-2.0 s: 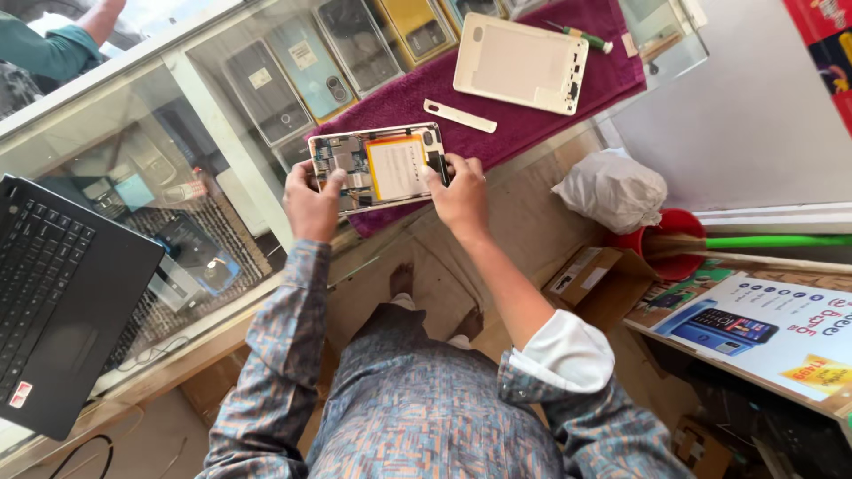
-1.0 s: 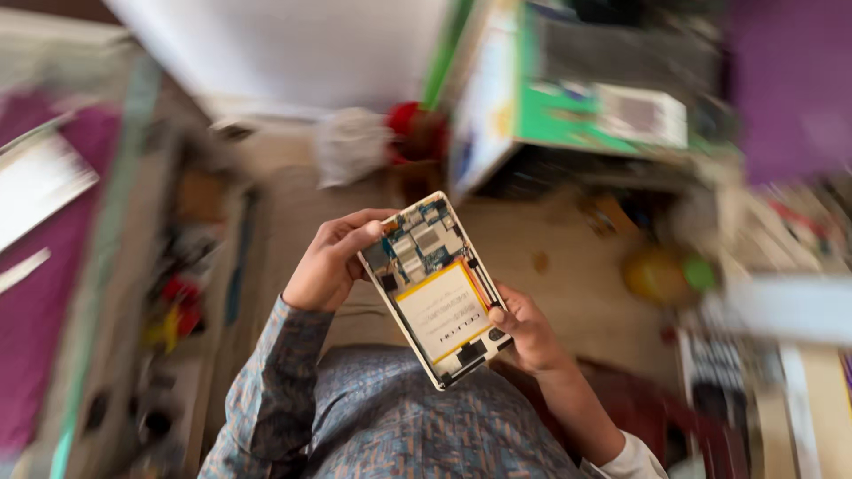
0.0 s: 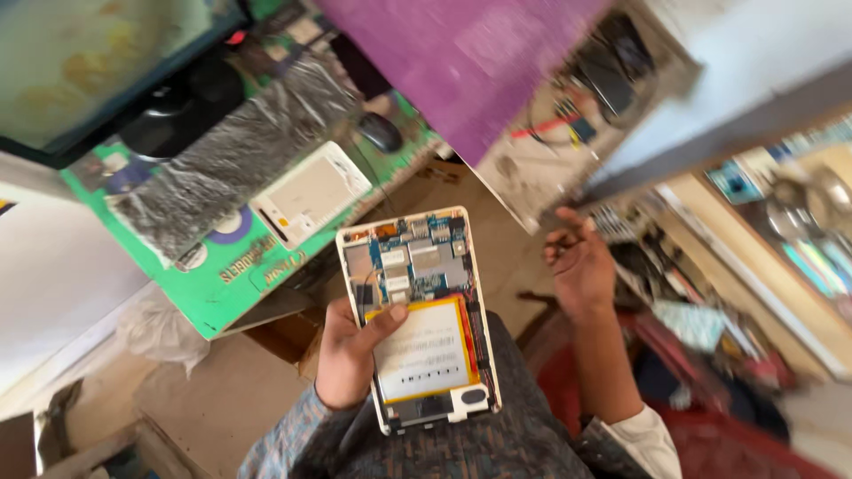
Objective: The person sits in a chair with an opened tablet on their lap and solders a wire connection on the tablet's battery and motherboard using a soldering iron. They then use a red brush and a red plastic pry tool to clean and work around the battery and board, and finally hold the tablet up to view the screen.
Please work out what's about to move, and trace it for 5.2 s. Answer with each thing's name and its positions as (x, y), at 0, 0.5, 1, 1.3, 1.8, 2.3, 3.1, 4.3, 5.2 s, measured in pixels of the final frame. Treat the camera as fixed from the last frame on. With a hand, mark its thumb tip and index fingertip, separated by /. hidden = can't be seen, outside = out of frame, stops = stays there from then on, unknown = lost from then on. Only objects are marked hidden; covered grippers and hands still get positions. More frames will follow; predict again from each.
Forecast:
opened white tablet with exposed battery and motherboard: (418, 321) (436, 299) (488, 346) (480, 342) (500, 324) (538, 292) (609, 204) (615, 163) (648, 154)
blue and yellow soldering iron: hidden hidden (524, 26) (602, 2) (610, 4) (654, 43) (578, 149) (560, 130) (584, 128)
left hand: (398, 310)/(409, 301) (418, 317)/(406, 303) (478, 367)/(461, 356) (468, 359)/(454, 347) (488, 334)/(477, 322) (515, 279)/(508, 265) (597, 193)/(594, 187) (610, 156)/(599, 152) (643, 153)/(629, 148)
right hand: (594, 222)/(564, 214) (522, 22)/(499, 20) (501, 4)/(497, 10) outside (645, 14)/outside (678, 64)/(664, 51) (608, 182)/(572, 186) (588, 178)/(599, 165) (608, 221)/(589, 198)

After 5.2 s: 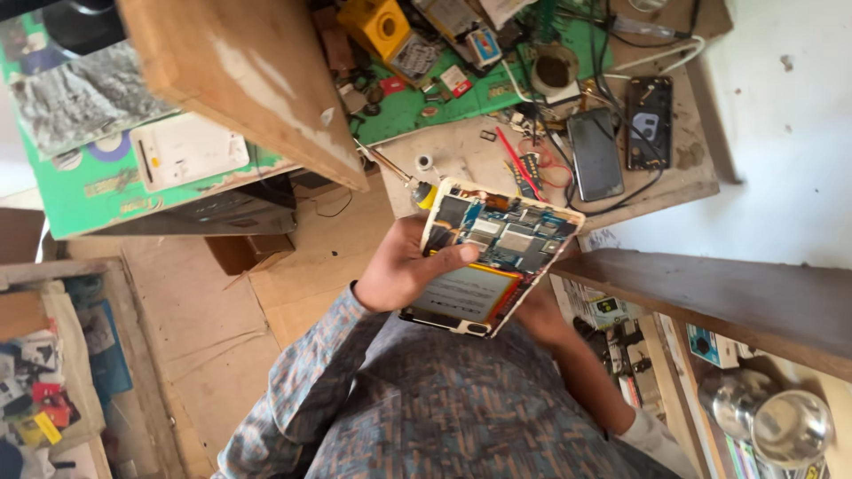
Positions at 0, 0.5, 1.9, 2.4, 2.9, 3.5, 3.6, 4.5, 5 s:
opened white tablet with exposed battery and motherboard: (487, 258) (505, 277) (418, 311) (403, 319) (411, 317) (377, 360) (377, 366) (389, 391) (383, 394)
blue and yellow soldering iron: (423, 194) (437, 215) hidden hidden hidden (503, 296) (489, 294) (403, 337) (396, 338)
left hand: (472, 255)/(479, 240) (489, 282)/(496, 264) (380, 296)/(397, 292) (373, 298)/(387, 300) (382, 308)/(394, 305) (365, 357)/(368, 347) (370, 362)/(370, 352) (377, 383)/(366, 376) (407, 466)/(400, 461)
right hand: (499, 296)/(497, 262) (476, 248)/(451, 239) (807, 382)/(780, 333) (741, 394)/(722, 350) (663, 336)/(648, 313) (527, 308)/(506, 293) (511, 302)/(496, 294) (411, 362)/(405, 346) (405, 364)/(398, 347)

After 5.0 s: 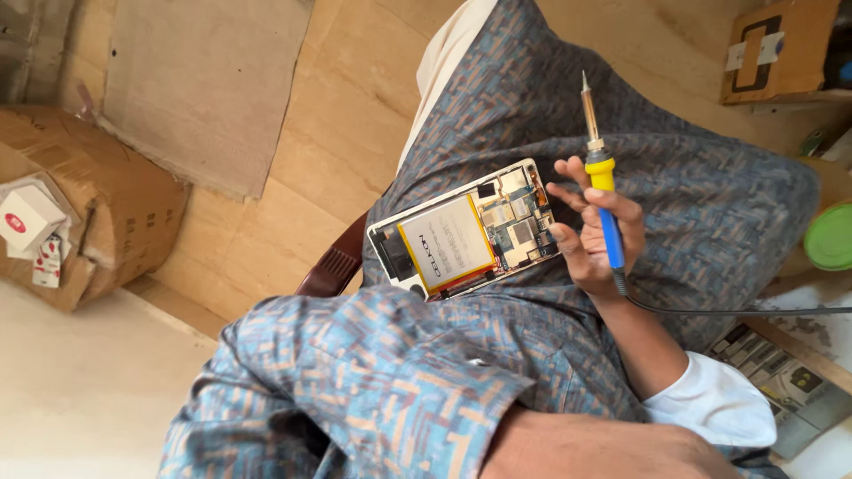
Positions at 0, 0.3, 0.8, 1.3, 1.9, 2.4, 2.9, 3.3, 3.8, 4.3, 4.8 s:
opened white tablet with exposed battery and motherboard: (463, 232) (463, 232) (463, 232) (463, 232) (471, 222) (470, 196) stops
blue and yellow soldering iron: (602, 177) (618, 185) (635, 198) (657, 214) (631, 241) (579, 213) (587, 246) (594, 249) (593, 246) (581, 266) (567, 261)
right hand: (554, 230)/(588, 195) (572, 229)/(606, 200) (641, 249)/(632, 207) (659, 260)/(671, 210) (657, 251)/(645, 226) (605, 239)/(590, 212) (581, 257)/(592, 233) (590, 265)/(601, 239) (590, 260)/(599, 228) (568, 264)/(578, 250) (555, 256)/(560, 240)

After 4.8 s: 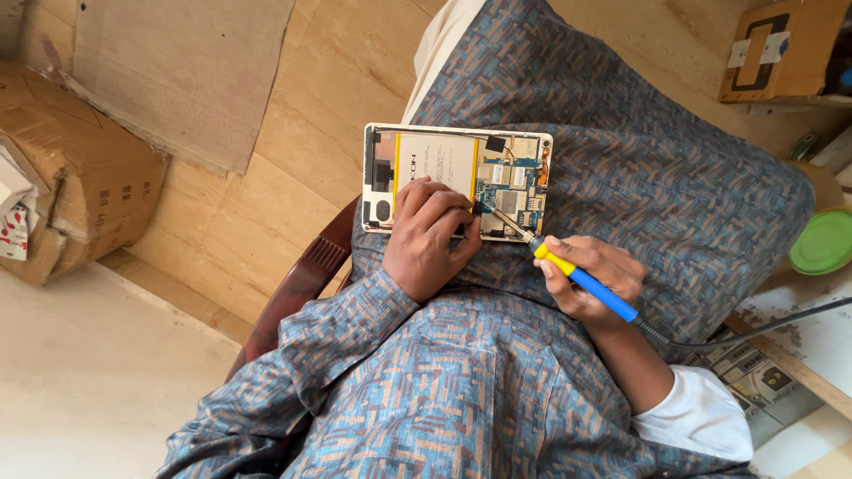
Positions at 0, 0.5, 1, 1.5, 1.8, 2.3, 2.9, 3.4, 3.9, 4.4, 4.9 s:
blue and yellow soldering iron: (555, 259) (545, 258) (543, 255) (544, 256) (543, 256) (568, 262) (578, 258) (594, 253) (587, 255) (566, 257) (546, 253)
left hand: (476, 220)/(468, 219) (475, 220)/(467, 220) (474, 220)/(466, 219) (475, 221)/(467, 220) (473, 222)/(466, 220) (476, 225)/(468, 224) (470, 231)/(476, 207) (477, 243)/(476, 234) (470, 261)/(469, 252) (475, 254)/(469, 242) (471, 210)/(465, 203)
right hand: (543, 254)/(550, 238) (532, 255)/(542, 238) (531, 254)/(540, 237) (532, 253)/(541, 236) (532, 252)/(540, 235) (554, 260)/(565, 243) (567, 254)/(579, 240) (582, 251)/(593, 234) (577, 250)/(588, 234) (558, 253)/(567, 239) (536, 248)/(545, 233)

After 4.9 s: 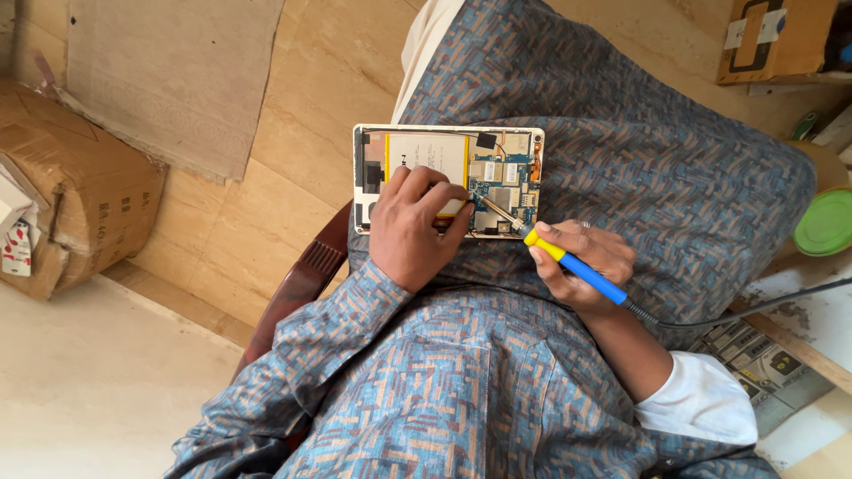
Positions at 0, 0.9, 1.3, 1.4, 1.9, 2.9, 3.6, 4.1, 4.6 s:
right hand: (534, 241)/(542, 226) (530, 240)/(537, 225) (531, 240)/(539, 225) (531, 240)/(539, 225) (531, 240)/(539, 225) (528, 241)/(540, 225) (525, 243)/(527, 233) (524, 246)/(525, 234) (530, 241)/(534, 228)

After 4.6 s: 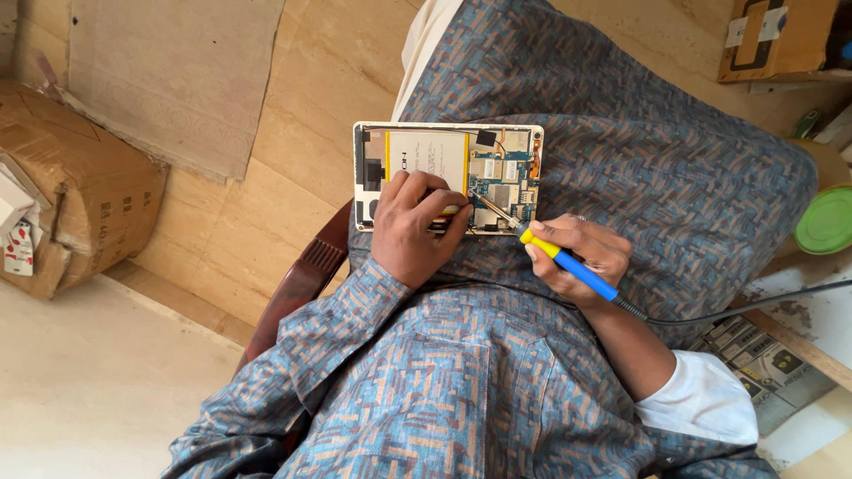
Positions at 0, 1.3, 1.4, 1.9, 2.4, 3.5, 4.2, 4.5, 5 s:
blue and yellow soldering iron: (541, 243) (538, 239) (543, 239) (541, 240) (541, 241) (544, 236) (551, 232) (553, 232) (545, 236)

